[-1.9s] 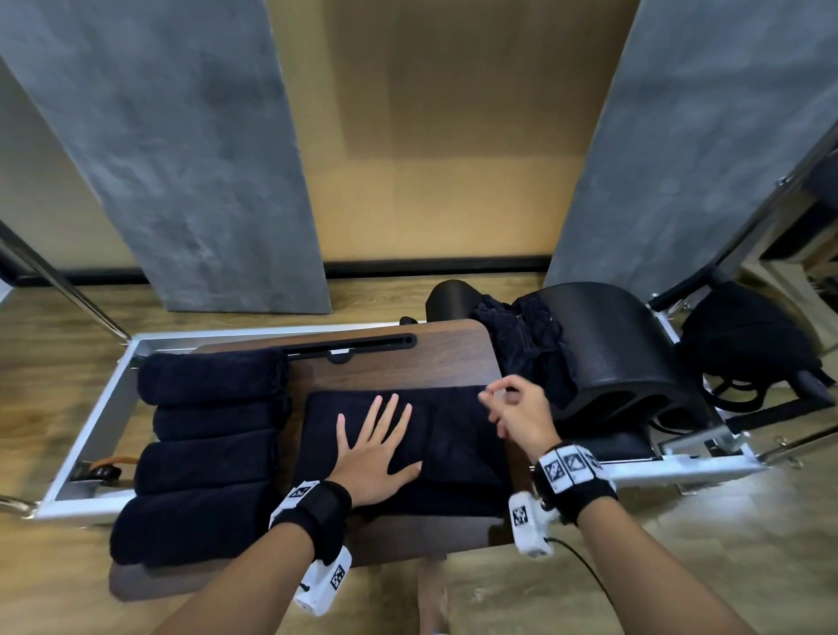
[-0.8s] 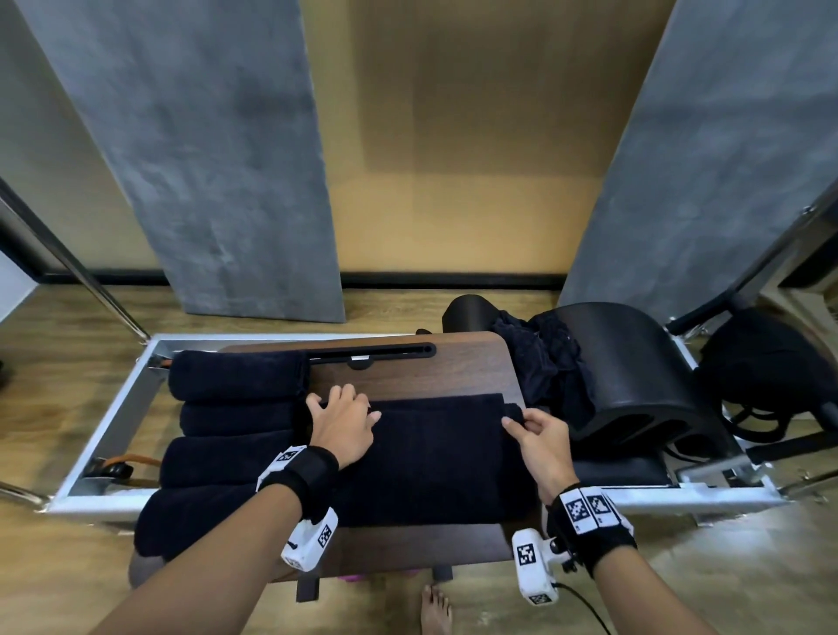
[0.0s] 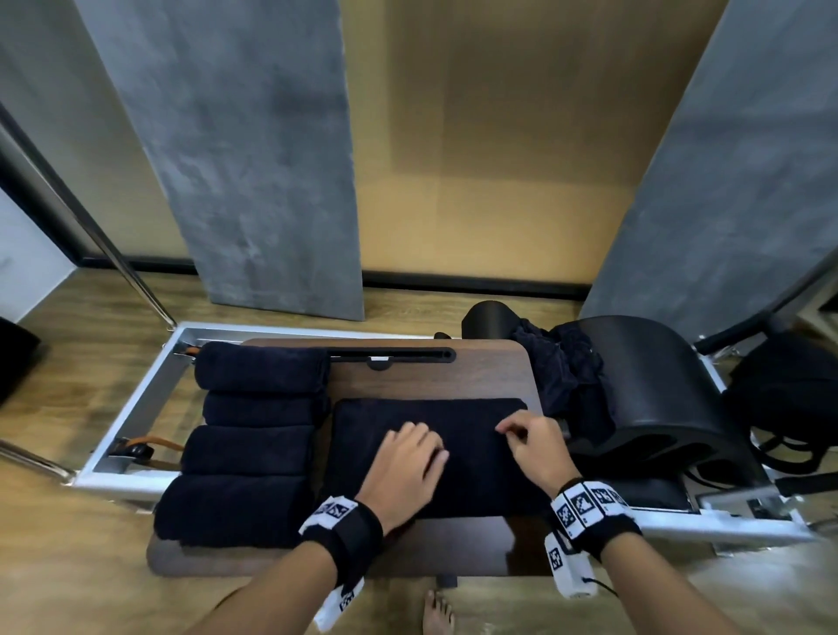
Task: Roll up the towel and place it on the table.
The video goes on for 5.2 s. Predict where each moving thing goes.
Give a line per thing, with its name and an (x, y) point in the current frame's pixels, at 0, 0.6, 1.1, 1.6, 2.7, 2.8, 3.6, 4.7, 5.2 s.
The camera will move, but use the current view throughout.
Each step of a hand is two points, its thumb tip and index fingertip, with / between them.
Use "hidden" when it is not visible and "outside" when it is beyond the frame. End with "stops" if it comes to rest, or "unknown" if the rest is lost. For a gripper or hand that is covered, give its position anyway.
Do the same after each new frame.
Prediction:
dark navy towel: (435, 456) (445, 448) (445, 454) (442, 451) (437, 437) (437, 435) (439, 429) (440, 410) (440, 405)
left hand: (443, 450)/(436, 453) (455, 529)/(443, 474) (400, 580)/(409, 571) (396, 519)/(385, 520) (411, 468)/(416, 471) (419, 471)/(420, 462) (417, 411)/(414, 411) (420, 362)/(403, 380) (396, 362)/(389, 364)
right hand: (513, 435)/(498, 435) (466, 584)/(454, 540) (479, 588)/(465, 553) (465, 564)/(466, 540) (457, 512)/(459, 485) (460, 495)/(457, 479) (457, 456)/(462, 421) (487, 380)/(495, 387) (479, 379)/(467, 388)

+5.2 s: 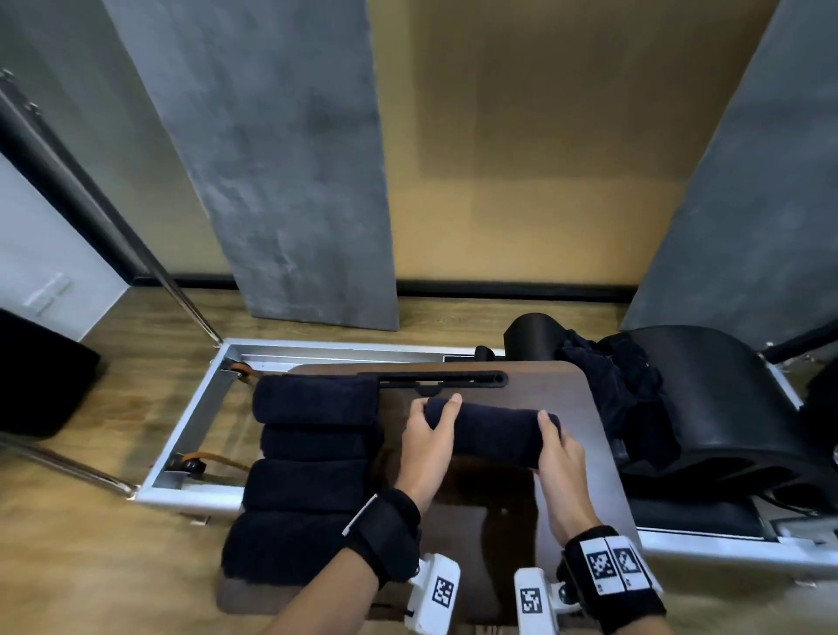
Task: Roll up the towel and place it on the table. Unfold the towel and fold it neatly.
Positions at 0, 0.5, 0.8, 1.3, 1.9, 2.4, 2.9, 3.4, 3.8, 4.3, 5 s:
dark navy towel: (492, 432) (325, 445) (318, 449) (316, 449) (297, 442) stops
dark navy towel with white logo: (605, 386) (605, 386) (605, 386) (605, 386) (605, 386) (605, 386) (605, 386) (611, 367) (614, 354) (715, 373) outside
left hand: (452, 397)/(443, 396) (255, 418)/(246, 420) (242, 437)/(255, 429) (237, 443)/(227, 425) (466, 524)/(467, 549) (752, 617)/outside (765, 487)/(767, 496) (637, 391)/(626, 389) (633, 364)/(633, 371) (723, 338)/(732, 329) outside
right hand: (540, 413)/(526, 421) (352, 432)/(374, 415) (344, 446)/(361, 428) (352, 447)/(376, 431) (558, 558)/(547, 558) outside (804, 522)/(789, 526) (705, 401)/(698, 405) (704, 390)/(695, 396) (722, 391)/(723, 354) outside

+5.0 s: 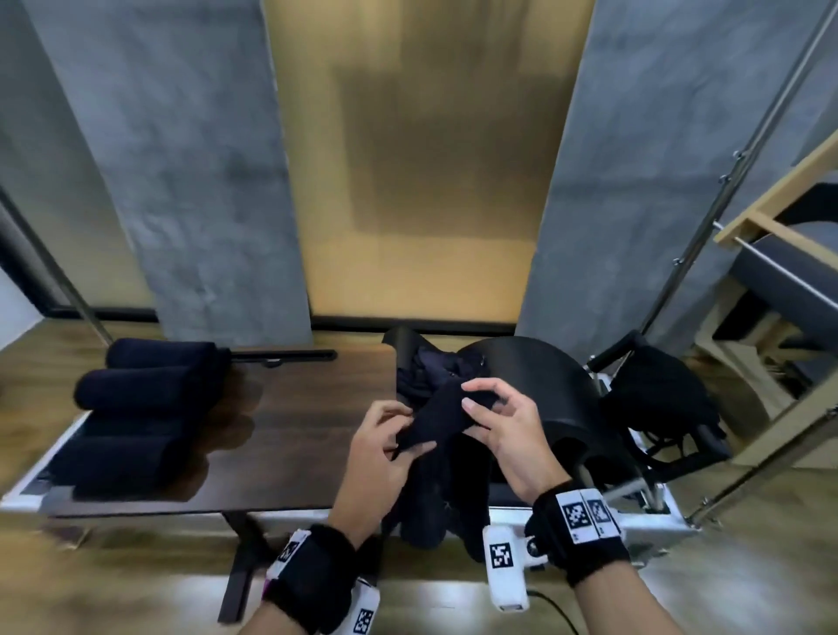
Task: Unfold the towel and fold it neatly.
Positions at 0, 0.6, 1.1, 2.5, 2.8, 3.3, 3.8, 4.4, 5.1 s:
dark navy towel with white logo: (440, 458) (293, 538) outside (169, 535) (237, 443) (301, 419) (314, 423) (299, 432) (293, 441)
left hand: (429, 443)/(423, 430) (269, 504)/(262, 505) (169, 529)/(165, 528) (71, 417)/(62, 422) (157, 353)/(155, 357) (241, 340)/(243, 340) (273, 355)/(264, 342) (248, 441)/(245, 445) (221, 472)/(216, 480)
right hand: (464, 405)/(463, 392) (338, 451)/(337, 466) (196, 526)/(167, 505) (336, 417)/(331, 425) (366, 356)/(367, 365) (380, 338)/(380, 342) (380, 355)/(385, 339) (345, 435)/(339, 433) (367, 472)/(366, 476)

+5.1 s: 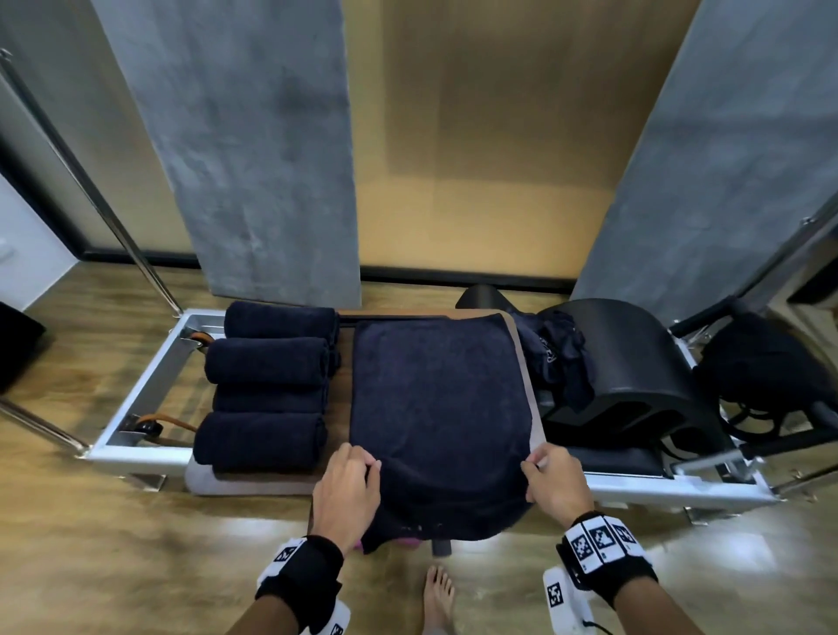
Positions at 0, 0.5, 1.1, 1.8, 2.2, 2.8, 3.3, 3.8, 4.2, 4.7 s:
dark navy towel with white logo: (441, 422) (450, 418) (441, 416) (438, 413) (440, 411) (446, 370) (446, 359) (442, 368) (453, 348) (454, 307)
left hand: (376, 456)/(374, 465) (420, 335)/(418, 337) (389, 417)/(387, 423) (413, 498)/(391, 458) (360, 490)/(374, 478) (361, 358)/(368, 353) (368, 304)/(369, 312) (369, 321)/(371, 326) (371, 295)/(376, 292) (326, 270)/(332, 266)
right hand: (525, 457)/(527, 463) (472, 326)/(471, 327) (500, 415)/(508, 414) (494, 471)/(493, 462) (486, 507)/(490, 477) (534, 354)/(537, 351) (502, 301)/(506, 306) (492, 319)/(494, 315) (521, 303)/(534, 310) (589, 264)/(584, 265)

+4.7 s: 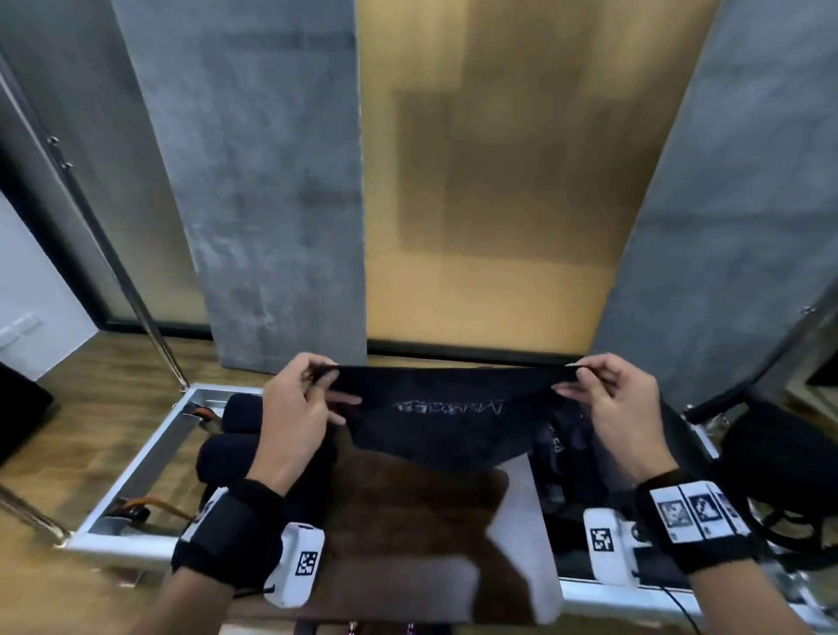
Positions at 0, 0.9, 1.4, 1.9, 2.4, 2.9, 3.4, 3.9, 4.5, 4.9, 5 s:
dark navy towel with white logo: (449, 414) (435, 425) (436, 531) (440, 526) (448, 524) (449, 519) (443, 519) (446, 527) (440, 515) (438, 524) (437, 521)
left hand: (324, 375)/(330, 372) (307, 392)/(315, 394) (351, 562)/(336, 599) (435, 512)/(425, 482) (446, 515)/(439, 447) (419, 439)/(409, 431) (373, 427)/(371, 432) (387, 436)/(383, 419) (436, 603)/(407, 555) outside/(398, 572) (349, 627)/(393, 579)
right hand: (582, 372)/(577, 375) (585, 392)/(572, 400) (549, 586)/(544, 599) (514, 481)/(510, 486) (491, 438)/(493, 437) (481, 442)/(481, 450) (486, 446)/(490, 462) (488, 447)/(490, 462) (488, 581)/(484, 563) outside/(479, 579) outside/(480, 590)

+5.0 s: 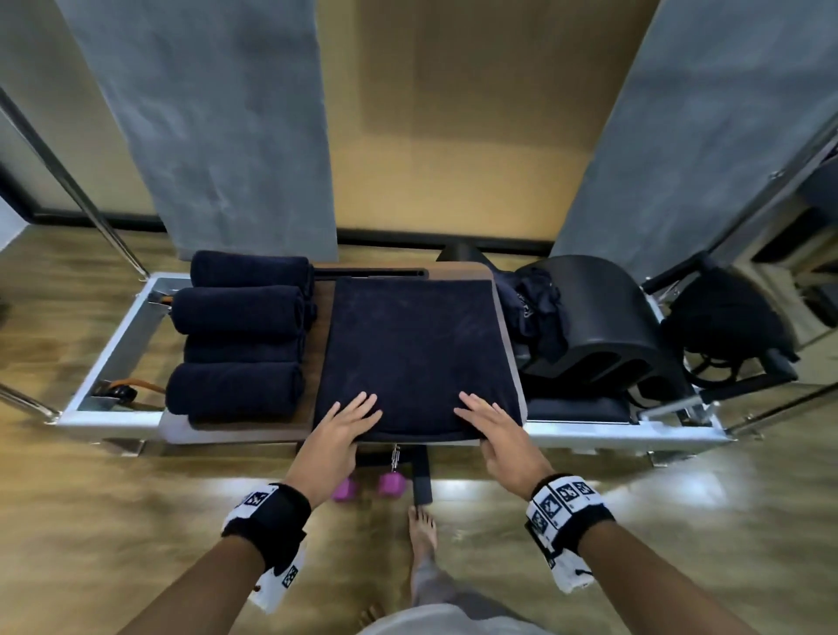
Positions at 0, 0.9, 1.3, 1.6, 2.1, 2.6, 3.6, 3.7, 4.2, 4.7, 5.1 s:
dark navy towel with white logo: (418, 357) (426, 339) (430, 337) (429, 345) (415, 351) (412, 360) (410, 359) (410, 358) (410, 345) (411, 331) (410, 322)
left hand: (343, 442)/(380, 405) (364, 295)/(360, 291) (436, 320)/(421, 328) (437, 333)/(422, 338) (415, 417)/(408, 377) (381, 442)/(387, 438) (387, 399)/(378, 400) (402, 410)/(390, 406) (377, 371)/(384, 379) (396, 350)/(392, 349) (391, 315)/(385, 324)
right hand: (494, 440)/(458, 408) (491, 302)/(486, 290) (473, 313)/(464, 310) (477, 335)/(467, 339) (429, 436)/(423, 407) (448, 451)/(432, 418) (451, 425)/(436, 413) (457, 417)/(435, 399) (426, 413)/(435, 390) (429, 354)/(425, 343) (423, 347)/(419, 323)

